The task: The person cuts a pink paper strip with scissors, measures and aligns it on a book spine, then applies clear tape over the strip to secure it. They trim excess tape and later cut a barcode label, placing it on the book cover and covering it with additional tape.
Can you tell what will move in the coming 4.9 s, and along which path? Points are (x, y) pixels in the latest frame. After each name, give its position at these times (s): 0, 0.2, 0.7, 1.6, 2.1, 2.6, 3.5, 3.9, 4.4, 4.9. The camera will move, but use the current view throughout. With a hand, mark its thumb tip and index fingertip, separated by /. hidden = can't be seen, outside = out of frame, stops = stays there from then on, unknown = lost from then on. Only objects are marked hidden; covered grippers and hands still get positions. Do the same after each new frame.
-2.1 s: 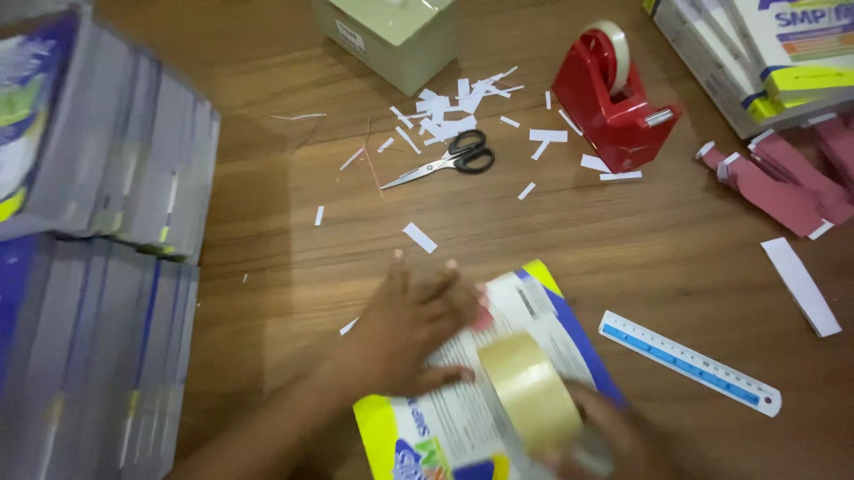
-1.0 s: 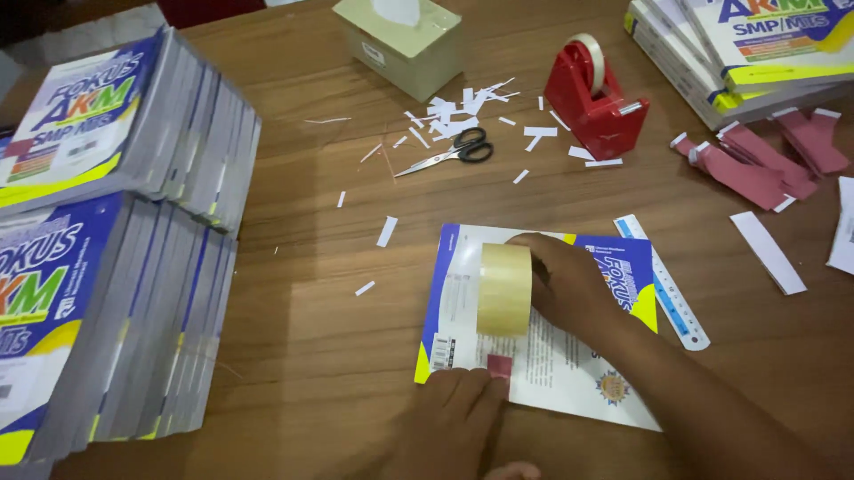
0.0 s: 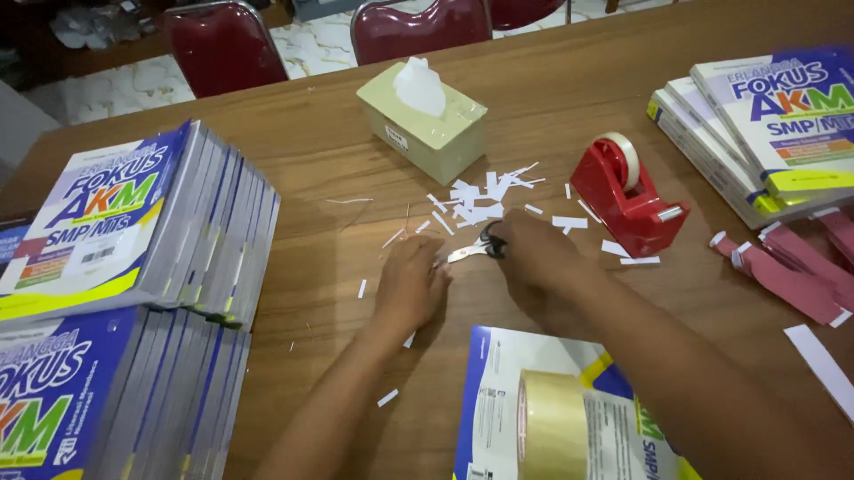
wide roll of clear tape: (552, 427) (552, 427) (552, 427) (534, 412) stops
black-handled scissors: (480, 248) (483, 257) (561, 268) outside outside stops
left hand: (449, 273)/(444, 253) (453, 277)/(451, 267) (443, 281)/(437, 251) outside/(529, 380) outside/(526, 368) outside/(525, 369) outside/(524, 369) outside/(526, 370) outside/(525, 369) outside/(524, 365)
right hand: (502, 247)/(503, 241) (510, 261)/(501, 251) (586, 302)/(580, 271) outside outside outside outside outside outside outside

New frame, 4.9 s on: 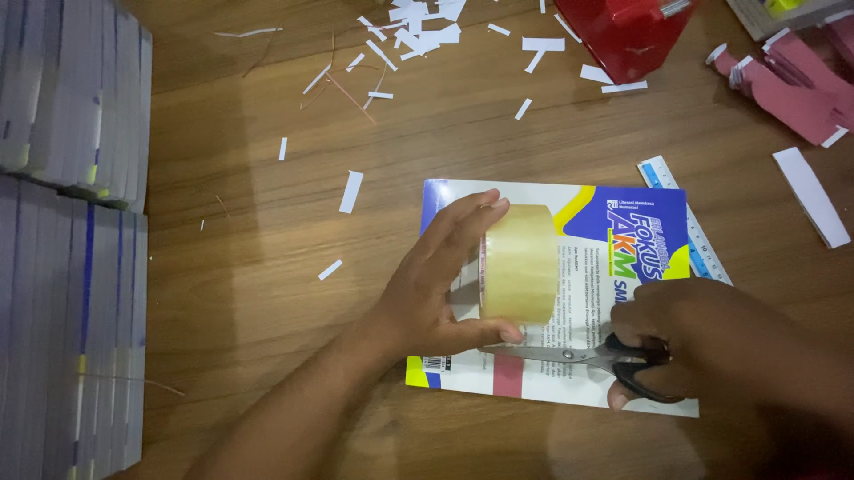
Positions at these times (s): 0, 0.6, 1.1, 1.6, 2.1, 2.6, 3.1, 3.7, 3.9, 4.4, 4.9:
Fokus AKM book: (558, 295) (558, 295) (558, 295) (567, 299) (556, 299) (559, 297) (567, 314) (568, 181) (518, 217) (490, 229) (512, 220)
wide roll of clear tape: (518, 264) (489, 151) (484, 86) (468, 99) stops
black-handled scissors: (579, 356) (698, 232) (588, 109) (586, 116) stops
blue and white ruler: (693, 229) (693, 229) (693, 229) (693, 229) (693, 229) (693, 229) (693, 229) outside (725, 5) (662, 156) (662, 156)
left hand: (523, 341)/(507, 213) (512, 189)/(454, 85) (502, 131)/(484, 44) (503, 427)/(517, 282) (515, 360)/(511, 274) (479, 298)/(505, 274) (586, 446)/(589, 372) (400, 287)/(439, 284) (347, 275)/(395, 290) (420, 330)/(401, 276) (399, 314)/(404, 293)
right hand: (623, 410)/(661, 363) (687, 286)/(704, 173) (618, 145)/(616, 121) (527, 395)/(551, 332) (541, 352)/(563, 334) (514, 325)/(566, 348) (768, 270)/(711, 277) (600, 258)/(600, 227) (584, 262)/(587, 248) (570, 255)/(572, 242) (589, 242)/(585, 234)

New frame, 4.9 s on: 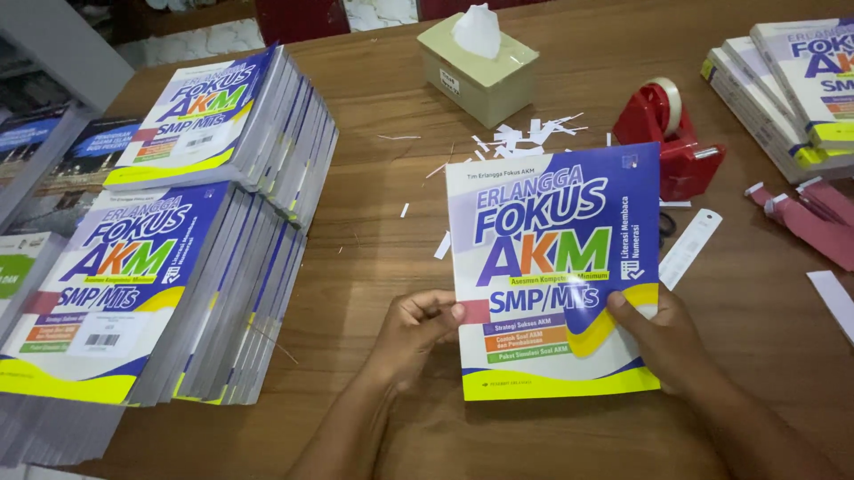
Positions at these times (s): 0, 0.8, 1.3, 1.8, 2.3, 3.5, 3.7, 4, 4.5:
Fokus AKM book: (555, 273) (538, 346) (550, 340) (541, 323) (589, 248) stops
left hand: (461, 313)/(466, 303) (456, 335)/(449, 325) (499, 344)/(493, 291) (514, 314)/(501, 270) (806, 337)/(819, 300) outside outside outside outside
right hand: (615, 299)/(615, 296) (609, 358)/(599, 345) (585, 369)/(592, 295) (585, 340)/(588, 277) outside outside outside outside outside

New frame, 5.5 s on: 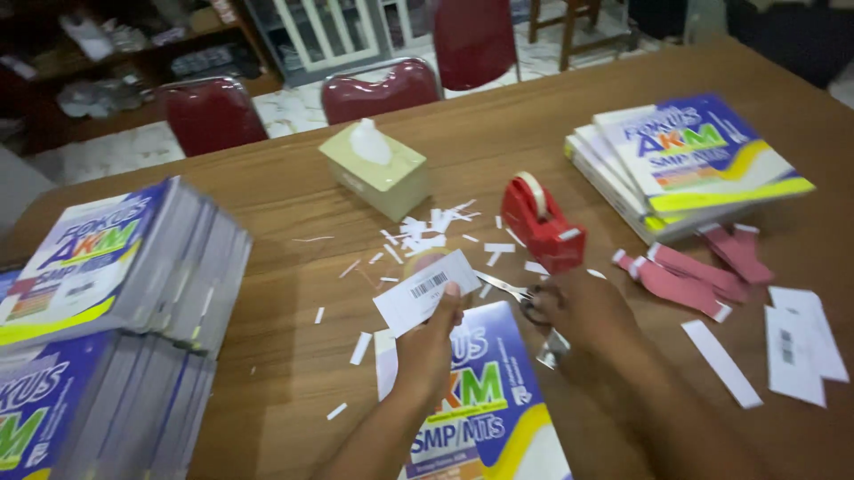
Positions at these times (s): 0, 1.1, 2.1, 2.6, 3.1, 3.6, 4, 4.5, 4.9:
black-handled scissors: (520, 295) (447, 284) (443, 291) stops
white barcode label: (427, 291) (319, 255) (350, 267) (353, 269) (357, 271) (357, 270) (353, 264) (340, 256) (332, 254)
left hand: (450, 292)/(458, 296) (384, 252)/(409, 255) (411, 265)/(417, 276) (412, 265)/(409, 270) (416, 268)/(413, 269) (417, 265)/(419, 269) (417, 266)/(429, 274) (408, 265)/(421, 274) (404, 266)/(414, 274)
right hand: (540, 304)/(539, 293) (410, 321)/(416, 289) (407, 322)/(419, 319) (405, 319)/(416, 316) (404, 321)/(414, 313) (409, 320)/(422, 318) (413, 327)/(427, 316) (415, 326)/(427, 322) (417, 332)/(432, 328)

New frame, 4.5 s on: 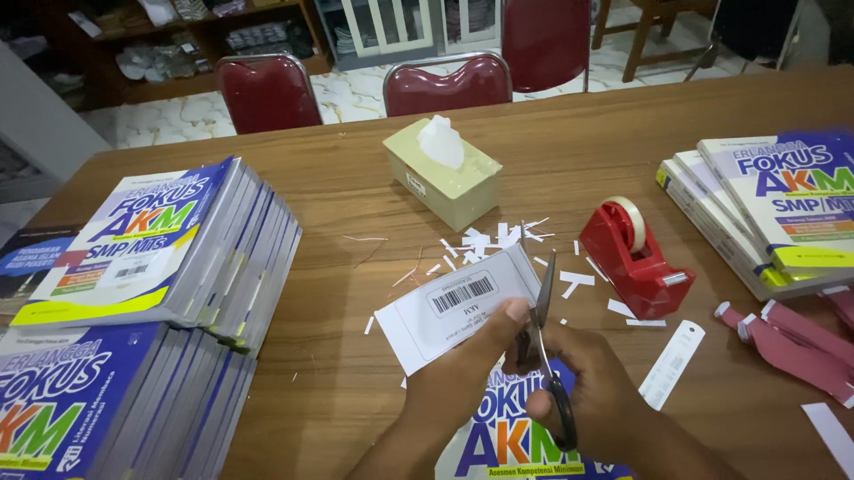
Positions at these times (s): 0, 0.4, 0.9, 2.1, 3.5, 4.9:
black-handled scissors: (540, 340) (536, 338) (529, 337) (524, 335) (526, 325) (661, 275)
white barcode label: (458, 304) (453, 301) (449, 297) (445, 296) (445, 271) (535, 356)
left hand: (513, 310)/(517, 316) (511, 311)/(511, 317) (503, 317)/(499, 303) (495, 317)/(492, 296) (490, 302)/(499, 297) (519, 395)/(527, 400)
right hand: (535, 398)/(517, 374) (529, 401)/(522, 381) (526, 405)/(523, 386) (509, 400)/(522, 393) (512, 392)/(515, 378) (579, 322)/(587, 305)

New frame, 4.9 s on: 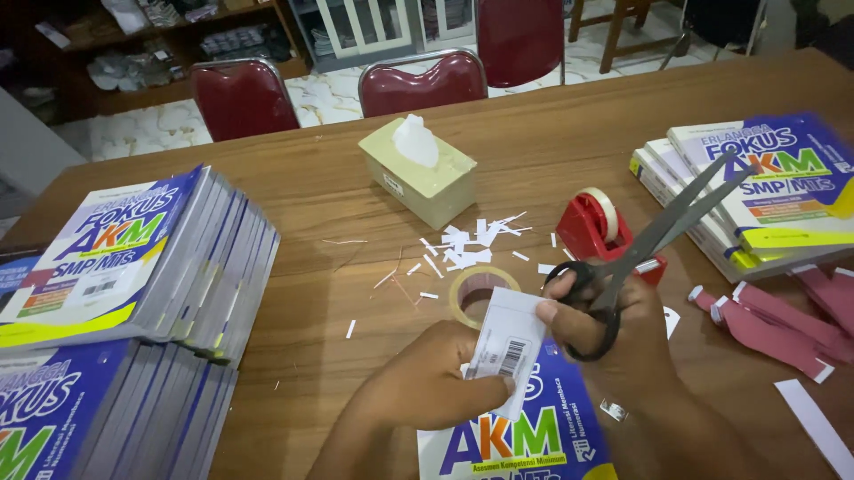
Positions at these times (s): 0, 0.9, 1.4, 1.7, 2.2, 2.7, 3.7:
black-handled scissors: (627, 263) (563, 293) (509, 329) (506, 330) (508, 331) (510, 332) (494, 340)
white barcode label: (508, 349) (437, 311) (445, 314) (446, 321) (449, 323) (448, 323) (418, 317)
left hand: (493, 390)/(502, 394) (475, 312)/(491, 311) (486, 311)/(482, 313) (490, 318)/(487, 326) (491, 317)/(487, 329) (493, 315)/(490, 330) (461, 320)/(457, 301)
right hand: (551, 313)/(558, 296) (525, 352)/(516, 303) (491, 392)/(478, 358) (485, 388)/(473, 356) (485, 390)/(475, 347) (489, 388)/(476, 363) (484, 418)/(489, 390)

